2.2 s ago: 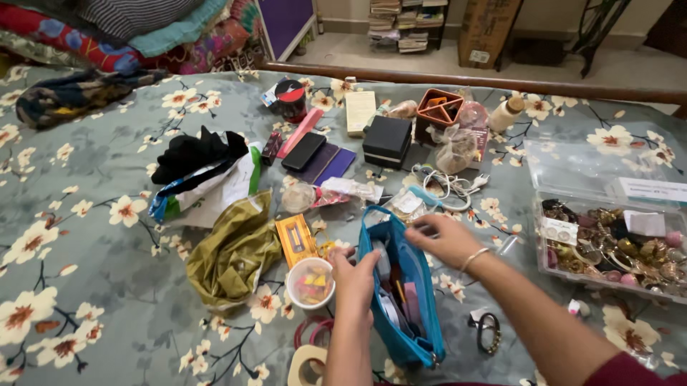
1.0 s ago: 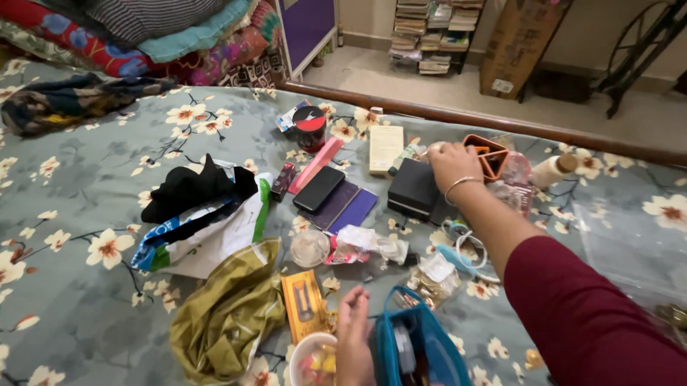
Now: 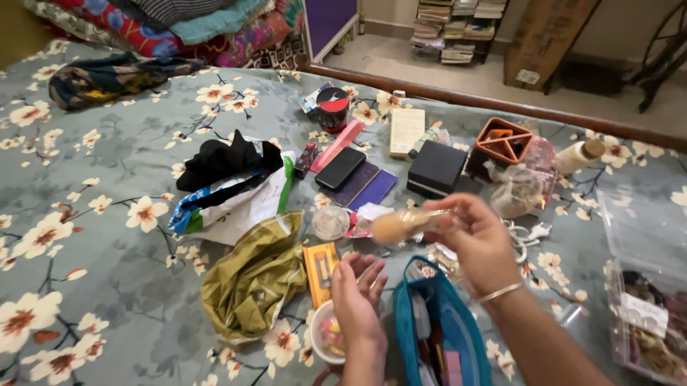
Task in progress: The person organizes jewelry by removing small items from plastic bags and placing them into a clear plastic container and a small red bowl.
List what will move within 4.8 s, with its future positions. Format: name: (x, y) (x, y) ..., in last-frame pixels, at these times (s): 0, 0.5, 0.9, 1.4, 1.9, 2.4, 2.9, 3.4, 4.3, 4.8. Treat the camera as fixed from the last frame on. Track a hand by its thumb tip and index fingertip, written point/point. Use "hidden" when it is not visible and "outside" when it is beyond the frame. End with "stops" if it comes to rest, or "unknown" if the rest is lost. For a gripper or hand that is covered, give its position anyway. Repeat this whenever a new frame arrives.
blue zip pouch: (440, 330) (440, 330) (433, 350) (414, 349) (409, 355) (413, 353) (412, 353) (414, 350) (414, 357) (410, 338)
beige foundation bottle: (406, 224) (419, 296) (478, 338) (460, 351) (437, 329) (436, 333) (439, 336) (446, 327) (413, 312) (424, 323)
left hand: (341, 266)/(356, 256) (379, 281)/(392, 270) (422, 322)/(417, 311) (402, 328)/(398, 321) (394, 320)/(391, 313) (394, 320)/(388, 319) (391, 320)/(382, 318) (425, 345)/(389, 327) (437, 356)/(397, 341) (407, 334)/(400, 322)
right hand: (438, 215)/(434, 208) (471, 286)/(462, 277) (517, 331)/(513, 315) (468, 344)/(474, 326) (441, 325)/(442, 309) (449, 330)/(454, 314) (450, 332)/(456, 316) (454, 320)/(461, 304) (415, 313)/(411, 289) (456, 323)/(471, 305)

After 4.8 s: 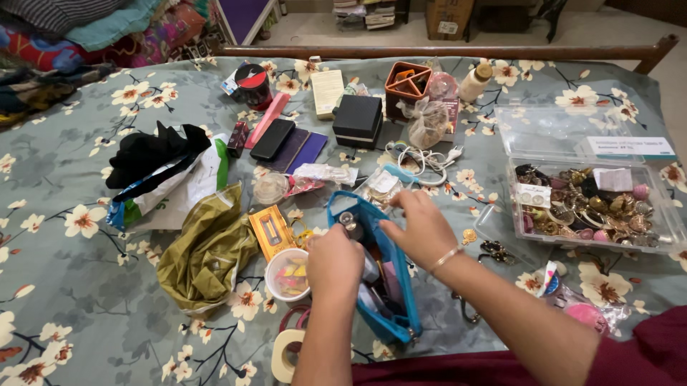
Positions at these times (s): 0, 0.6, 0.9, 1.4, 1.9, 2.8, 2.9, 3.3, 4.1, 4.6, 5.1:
blue zip pouch: (381, 273) (385, 287) (384, 279) (385, 281) (385, 274) (386, 272) (388, 272) (380, 275) (390, 268) (393, 274) (395, 276)
white plastic case: (368, 266) (353, 253) (358, 256) (360, 254) (385, 241) (405, 289) stops
pink makeup sponge packet: (580, 309) (580, 309) (580, 309) (580, 309) (580, 309) (580, 309) (580, 309) (580, 309) (580, 309) (563, 321) (465, 233)
left hand: (347, 242)/(343, 237) (350, 251)/(316, 243) (347, 249)/(358, 253) (350, 240)/(332, 251) (354, 259)/(356, 264) (367, 251)/(345, 256) (371, 254)/(341, 258) (367, 258)/(363, 271) (390, 277)/(360, 264) (386, 265)/(352, 253) (382, 262)/(354, 251)
right hand: (382, 223)/(392, 206) (354, 263)/(366, 235) (361, 248)/(372, 229) (355, 266)/(368, 231) (386, 242)/(393, 219) (397, 233)/(413, 221) (399, 239)/(415, 231) (390, 260)/(392, 257) (449, 265)/(455, 260) (554, 327)/(558, 291) (463, 218)/(466, 201)

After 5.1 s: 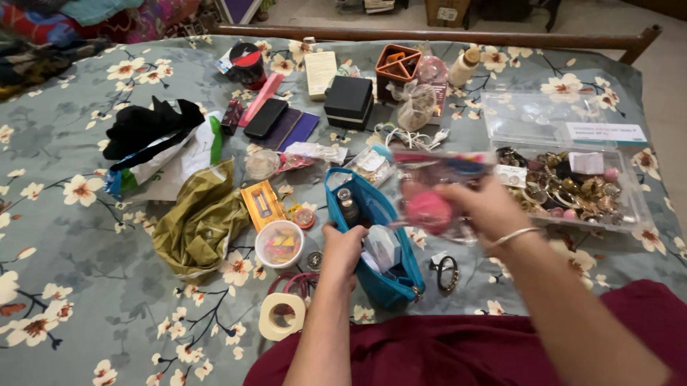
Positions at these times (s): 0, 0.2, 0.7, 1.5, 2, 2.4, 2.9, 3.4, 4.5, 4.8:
blue zip pouch: (376, 241) (380, 257) (384, 265) (390, 265) (382, 254) (384, 265) (380, 263) (369, 243) (382, 251) (379, 249)
pink makeup sponge packet: (438, 198) (379, 198) (372, 214) (374, 202) (366, 212) (366, 219) (358, 220) (359, 225) (364, 218) (361, 231)
left hand: (365, 230)/(341, 221) (355, 230)/(338, 222) (343, 208)/(316, 185) (390, 236)/(363, 192) (356, 233)/(347, 222) (357, 221)/(354, 209) (353, 240)/(356, 243) (333, 223)/(297, 215) (341, 214)/(344, 237) (342, 213)/(345, 234)
right hand: (439, 187)/(445, 174) (390, 192)/(391, 171) (385, 210)/(375, 200) (380, 195)/(375, 175) (370, 193)/(374, 199) (367, 214)/(379, 210) (357, 216)/(366, 206) (390, 200)/(400, 193) (376, 211)/(383, 209) (373, 222)/(377, 216)

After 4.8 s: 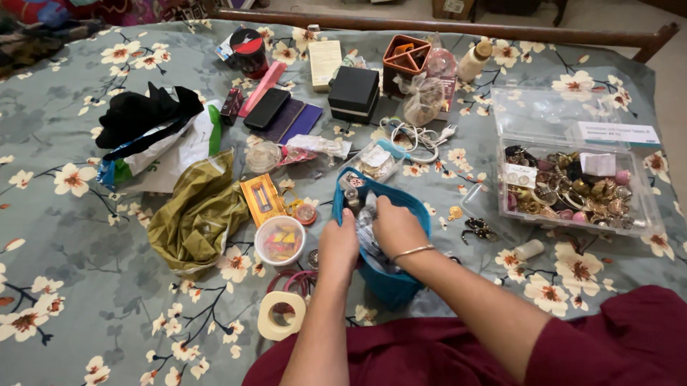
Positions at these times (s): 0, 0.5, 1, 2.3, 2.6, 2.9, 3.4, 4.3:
blue zip pouch: (384, 244) (388, 242) (383, 245) (404, 234) (404, 228) (402, 249) (408, 248) (405, 263)
pink makeup sponge packet: (368, 227) (379, 217) (420, 229) stops
left hand: (347, 207)/(349, 229) (374, 209)/(360, 229) (374, 229)/(349, 219) (396, 246)/(379, 221) (392, 240)/(378, 222) (404, 253)/(393, 243) (408, 252)/(402, 245) (403, 238)/(391, 238)
right hand: (378, 218)/(382, 211) (399, 206)/(402, 213) (376, 216)/(390, 215) (396, 246)/(410, 247) (395, 242)/(409, 248) (407, 238)/(404, 247) (422, 234)/(413, 245) (351, 133)/(356, 131)

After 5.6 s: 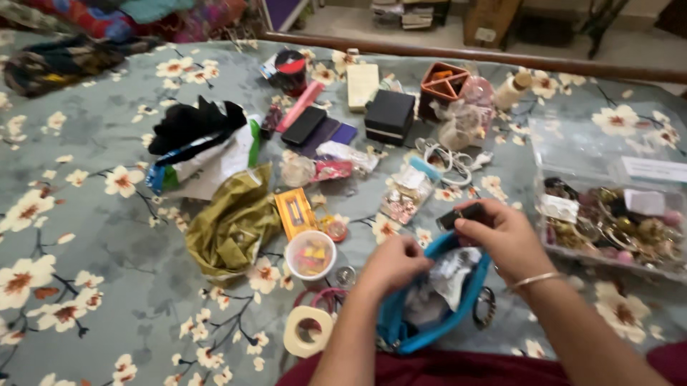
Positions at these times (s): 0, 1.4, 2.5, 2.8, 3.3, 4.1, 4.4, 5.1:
blue zip pouch: (432, 295) (451, 283) (444, 289) (443, 288) (450, 290) (455, 277) (437, 282) (439, 266)
small black cosmetic tube: (459, 216) (414, 287) hidden hidden hidden hidden hidden hidden
left hand: (429, 265)/(419, 263) (425, 259)/(414, 260) (433, 268)/(433, 263) (449, 278)/(440, 273) (440, 270)/(431, 268) (444, 269)/(444, 261) (389, 253)/(396, 245) (395, 256)/(391, 241)
right hand: (459, 228)/(454, 217) (423, 324)/(419, 309) (453, 306)/(448, 293) (454, 309)/(452, 289) (476, 300)/(474, 295) (457, 289)/(450, 281) (431, 295)/(422, 283) (469, 172)/(468, 168)

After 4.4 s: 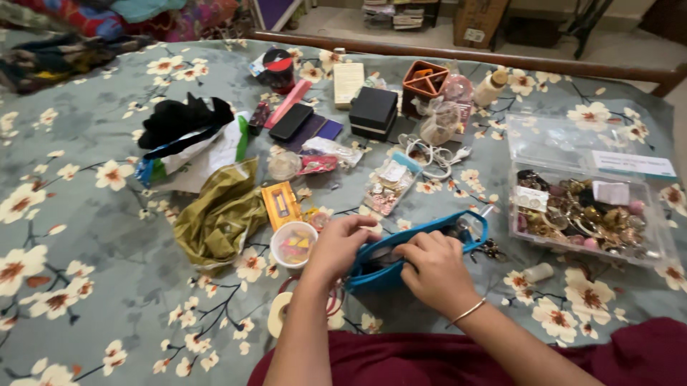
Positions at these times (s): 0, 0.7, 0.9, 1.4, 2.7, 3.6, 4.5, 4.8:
blue zip pouch: (413, 255) (418, 243) (414, 240) (406, 232) (416, 245) (421, 236) (422, 246) (422, 242)
small round blue-green trinket: hidden hidden (420, 134) (420, 134) (381, 219) hidden hidden hidden
left hand: (370, 230)/(378, 223) (377, 234)/(374, 220) (375, 225)/(371, 216) (374, 223)/(369, 218) (364, 236)/(363, 220) (348, 226)/(342, 242) (364, 266)/(346, 245) (359, 269)/(348, 252)
right hand: (406, 266)/(398, 255) (449, 155)/(448, 151) (441, 146)/(442, 144) (431, 141)/(438, 137) (384, 223)/(384, 220) (347, 277)/(349, 258) (363, 247)/(364, 242) (359, 248)/(359, 243)

